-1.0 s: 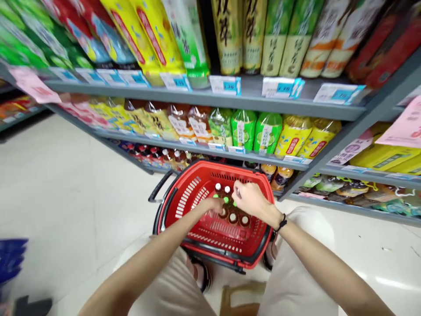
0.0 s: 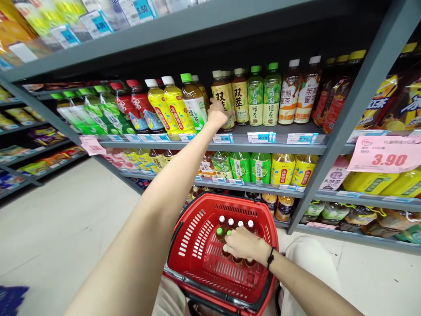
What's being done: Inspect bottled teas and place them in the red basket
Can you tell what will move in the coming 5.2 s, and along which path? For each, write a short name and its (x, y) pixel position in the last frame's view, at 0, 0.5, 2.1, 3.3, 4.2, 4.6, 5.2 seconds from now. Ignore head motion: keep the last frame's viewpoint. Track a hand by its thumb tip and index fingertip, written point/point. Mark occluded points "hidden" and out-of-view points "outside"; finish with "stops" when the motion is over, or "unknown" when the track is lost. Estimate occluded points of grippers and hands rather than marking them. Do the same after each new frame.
yellow-label tea bottle with cream cap: (205, 97) (162, 89) (182, 221) (179, 221) (194, 230) (199, 227) (192, 217)
right hand: (227, 246)/(233, 247) (223, 235)/(224, 242) (208, 228)/(195, 230) (214, 218)/(205, 239) (202, 239)/(197, 250) (206, 232)/(200, 244) (204, 234)/(201, 235)

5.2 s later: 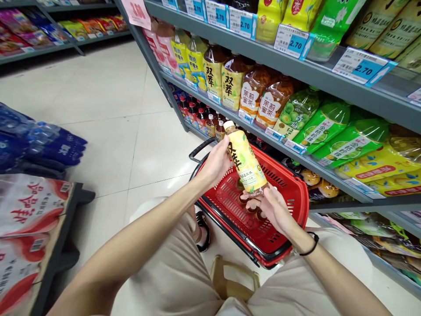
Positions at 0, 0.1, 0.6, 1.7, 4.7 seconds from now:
yellow-label tea bottle with cream cap: (245, 161) (245, 161) (249, 166) (253, 167) hidden
left hand: (232, 135)/(241, 140) (231, 134)/(243, 138) (243, 145)/(243, 141) (243, 148)/(250, 140) unknown
right hand: (263, 188)/(252, 184) (260, 192)/(256, 179) (256, 199)/(272, 176) (272, 187)/(254, 209) (256, 183)/(247, 183)

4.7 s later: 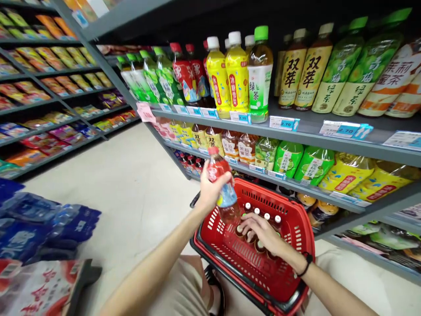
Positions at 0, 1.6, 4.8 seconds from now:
red-label iced tea bottle: hidden (247, 218) (235, 210)
right hand: (247, 219)/(241, 221) (257, 234)/(244, 237) (245, 270)/(246, 271)

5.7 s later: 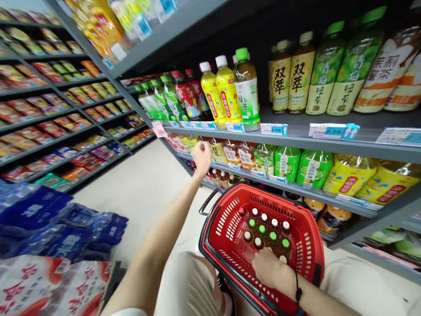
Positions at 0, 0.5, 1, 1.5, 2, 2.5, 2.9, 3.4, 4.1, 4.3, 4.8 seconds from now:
red-label iced tea bottle: (186, 97) (186, 95) (168, 132) (237, 220) (245, 226) (244, 225) (242, 224) (229, 211) (230, 215) (225, 212) (229, 213)
left hand: (205, 144)/(210, 148) (195, 95)/(173, 78) (183, 131)/(152, 110) (236, 203)/(233, 197) (232, 215)/(227, 204) (233, 213)/(226, 203) (230, 206)/(227, 200) (214, 187)/(222, 186) (213, 191)/(218, 194) (208, 191)/(212, 191) (210, 189)/(218, 189)

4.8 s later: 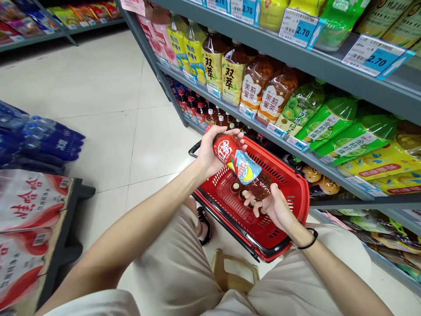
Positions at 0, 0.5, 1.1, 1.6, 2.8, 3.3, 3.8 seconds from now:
red-label iced tea bottle: (241, 165) (241, 166) (237, 162) (236, 171) hidden (229, 176) (232, 177)
left hand: (227, 126)/(237, 131) (230, 129)/(235, 135) (220, 126)/(224, 131) (224, 127)/(236, 131) unknown
right hand: (271, 183)/(250, 189) (249, 197)/(262, 174) (268, 181)/(240, 193) (244, 203)/(247, 190) (254, 213)/(255, 209) (261, 215)/(261, 211) (261, 218)/(260, 213)

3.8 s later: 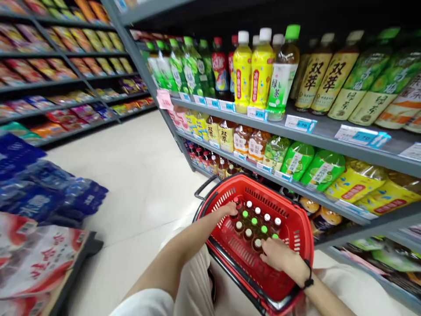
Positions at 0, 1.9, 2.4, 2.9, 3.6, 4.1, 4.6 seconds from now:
large green grape drink bottle: (193, 68) hidden hidden hidden (256, 205) (264, 222) (257, 224)
right hand: (263, 255)/(263, 250) (261, 241)/(262, 243) (259, 241)/(261, 243) (264, 240)/(263, 246) (264, 207)/(251, 209) (260, 212)/(240, 228) (259, 214)/(241, 220)

